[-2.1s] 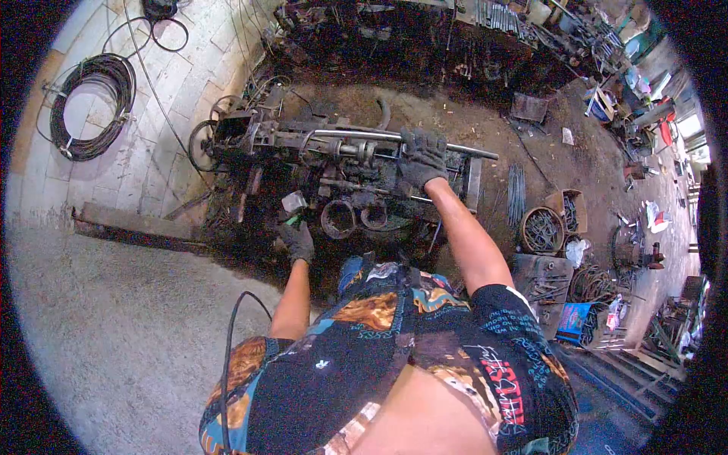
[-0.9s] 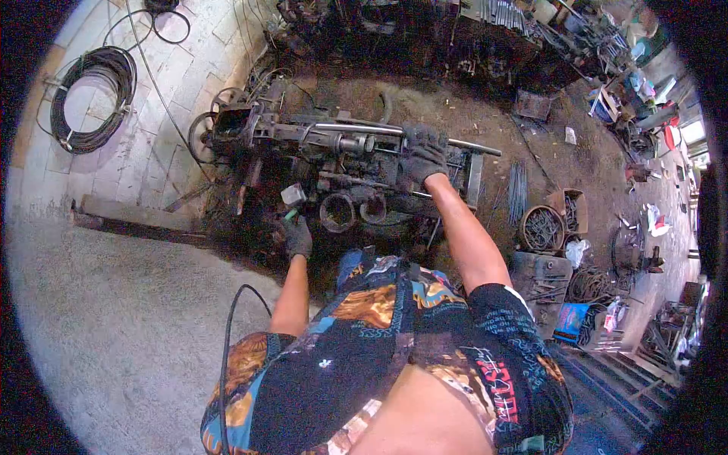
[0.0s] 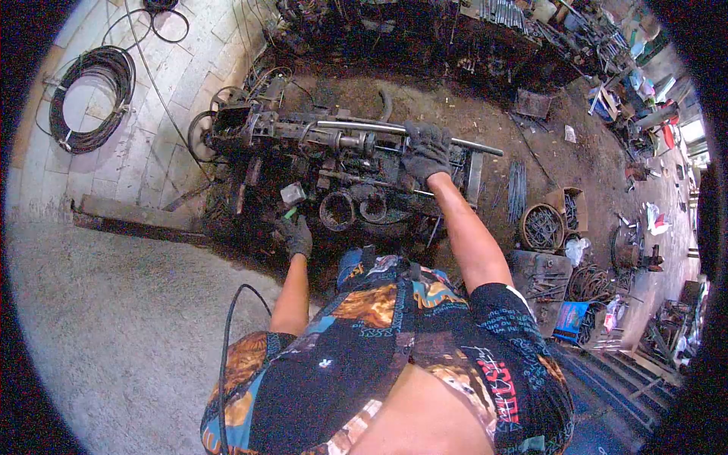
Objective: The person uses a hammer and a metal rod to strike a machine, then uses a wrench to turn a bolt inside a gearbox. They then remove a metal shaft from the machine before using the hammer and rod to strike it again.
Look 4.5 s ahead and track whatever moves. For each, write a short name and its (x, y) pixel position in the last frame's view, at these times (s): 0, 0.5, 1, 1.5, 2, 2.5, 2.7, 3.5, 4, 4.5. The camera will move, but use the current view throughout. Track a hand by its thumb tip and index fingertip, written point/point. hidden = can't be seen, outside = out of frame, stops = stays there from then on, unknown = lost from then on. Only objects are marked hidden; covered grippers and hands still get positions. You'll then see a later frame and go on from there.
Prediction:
right hand: (408, 150)/(407, 123) (410, 150)/(408, 124) (411, 155)/(410, 126) (411, 151)/(411, 124) (412, 151)/(412, 124) (413, 151)/(412, 125) (413, 148)/(412, 124) (416, 149)/(414, 126) (409, 148)/(416, 128) (402, 131)/(417, 134)

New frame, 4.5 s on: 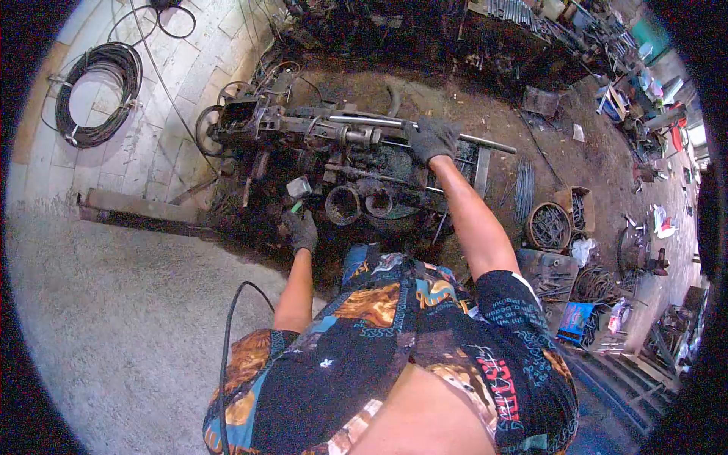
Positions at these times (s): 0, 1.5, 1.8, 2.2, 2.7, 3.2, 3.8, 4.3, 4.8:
long shiny metal handle bar: (416, 126) (416, 126) (416, 126) (416, 126) (416, 126) (416, 126) (439, 133) (443, 130) (421, 134)
left hand: (309, 211)/(295, 208) (307, 210)/(288, 207) (309, 210)/(289, 207) (304, 218)/(290, 214) (316, 211)/(309, 204) (302, 167)/(297, 161) (372, 129)/(361, 117) (361, 122)/(354, 118) (316, 126)/(313, 120)
right hand: (406, 125)/(422, 129) (410, 127)/(424, 129) (415, 125)/(428, 127) (411, 126)/(425, 132) (409, 126)/(424, 132) (449, 158)/(448, 154) (438, 157)/(433, 158) (501, 150)/(497, 149) (507, 125)/(497, 119)

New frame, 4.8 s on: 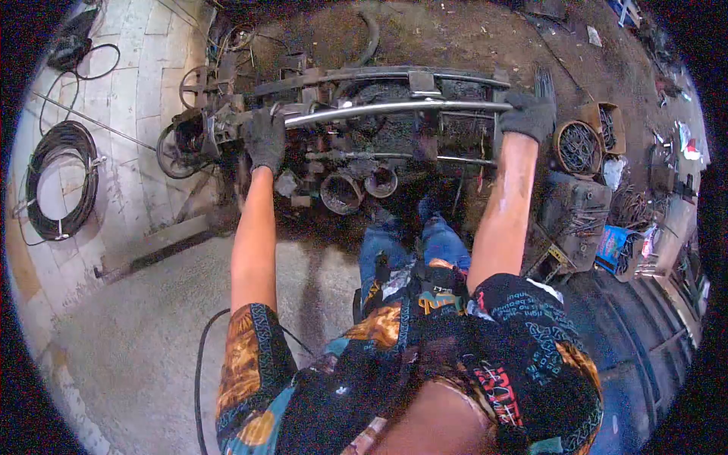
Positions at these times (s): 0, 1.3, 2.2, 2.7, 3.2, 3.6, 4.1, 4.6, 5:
long shiny metal handle bar: (414, 106) (425, 107) (426, 94) stops
thin steel rod workpiece: hidden hidden (507, 139) (491, 144) (490, 121) (486, 124) (451, 112) (451, 112) (424, 110)
right hand: (535, 72)/(520, 63) (453, 187)/(454, 179) (549, 127)/(544, 116) (478, 150)/(479, 140) (456, 126)/(456, 116) (456, 117)/(450, 99) (449, 118)/(445, 106) (451, 122)/(451, 108) (455, 128)/(458, 112)

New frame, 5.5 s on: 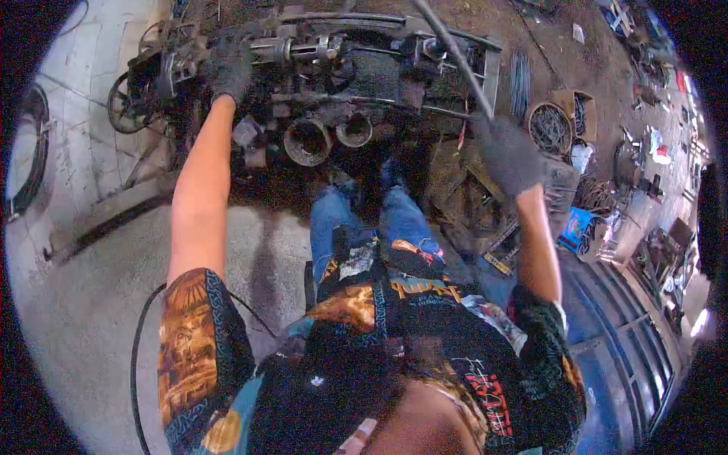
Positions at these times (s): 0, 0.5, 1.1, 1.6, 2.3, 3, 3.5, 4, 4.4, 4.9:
long shiny metal handle bar: (448, 45) (419, 64) (416, 37) (413, 38) (413, 30) (440, 66) stops
pink-handled toothbrush: (462, 136) (462, 136) (462, 136) (462, 136) (462, 136) hidden hidden hidden (462, 160) (391, 97)
left hand: (244, 48)/(241, 41) (224, 88)/(227, 67) (223, 112)/(223, 96) (281, 55)/(292, 29) (298, 23)/(301, 9) (245, 50)/(234, 33) (248, 48)/(240, 32) (254, 47)/(246, 32) (254, 45)/(247, 34) (259, 44)/(254, 35)
right hand: (474, 128)/(481, 123) (347, 6)/outside (437, 45)/(465, 36) (472, 44)/(488, 35) (478, 51)/(484, 38) (388, 49)/(401, 33) (439, 91)/(455, 78) (454, 131)/(464, 131) (448, 181)/(449, 180) (388, 120)/(393, 123)

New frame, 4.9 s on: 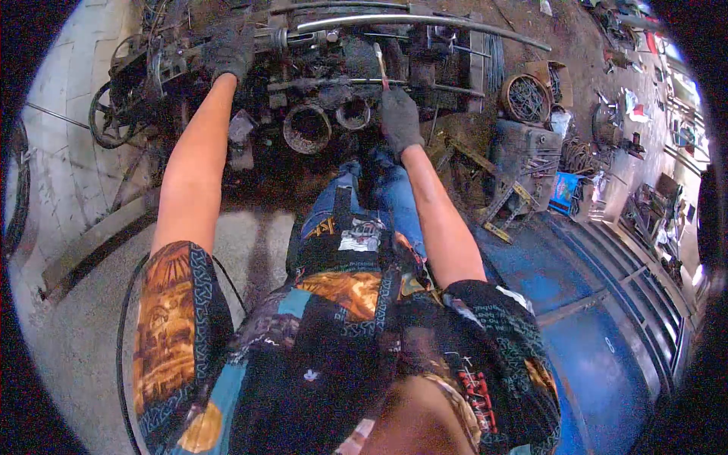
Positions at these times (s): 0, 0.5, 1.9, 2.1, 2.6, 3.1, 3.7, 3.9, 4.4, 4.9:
pink-handled toothbrush: (382, 68) (374, 65) (386, 59) (384, 74) (387, 81) (391, 82) (396, 64) (398, 55) (399, 54) (398, 79)
left hand: (246, 32)/(239, 25) (249, 32)/(242, 26) (257, 36)/(248, 36) (259, 35)/(250, 33) (257, 42)/(248, 43) (260, 38)/(251, 40) (256, 39)/(252, 31) (256, 41)/(251, 33) stops
right hand: (381, 91)/(385, 95) (371, 78)/(371, 91) (379, 81)/(380, 86) (379, 90)/(381, 98) (385, 94)/(384, 105) (386, 95)/(387, 106) (395, 83)/(392, 94) (394, 71)/(392, 80) (396, 69)/(396, 76) (391, 96)/(383, 101)

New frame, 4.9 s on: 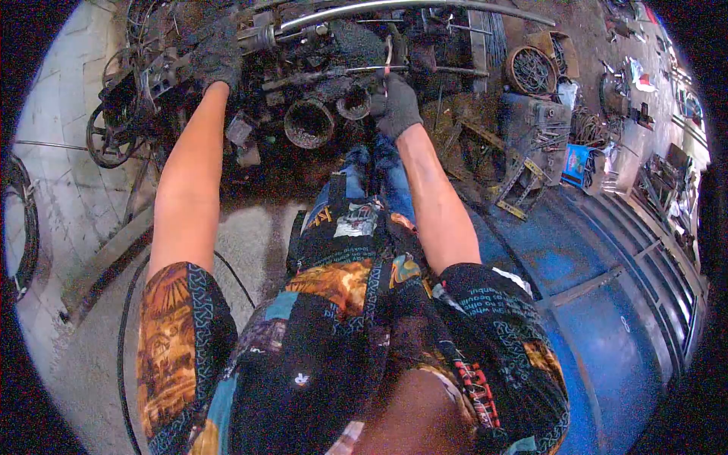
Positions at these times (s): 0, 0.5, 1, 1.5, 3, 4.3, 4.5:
pink-handled toothbrush: (388, 56) (351, 55) (346, 55) (464, 102) (444, 84) hidden hidden
dark metal poking rod: (438, 107) (438, 107) (438, 107) hidden (428, 59) (153, 121) (97, 127)
spoked metal pulley wheel: (113, 135) (113, 135) (113, 135) (113, 135) (113, 135) (83, 167) (98, 135)
left hand: (235, 41)/(228, 33) (227, 32)/(221, 39) (240, 41)/(232, 32) (235, 22)/(228, 17) (203, 32)/(198, 30) (82, 141)/(83, 130) (86, 123)/(84, 115)
right hand: (382, 75)/(375, 81) (351, 80)/(347, 86) (356, 76)/(361, 78) (462, 123)/(465, 119) (429, 109)/(436, 97) (173, 150)/(177, 134) (114, 143)/(116, 127)

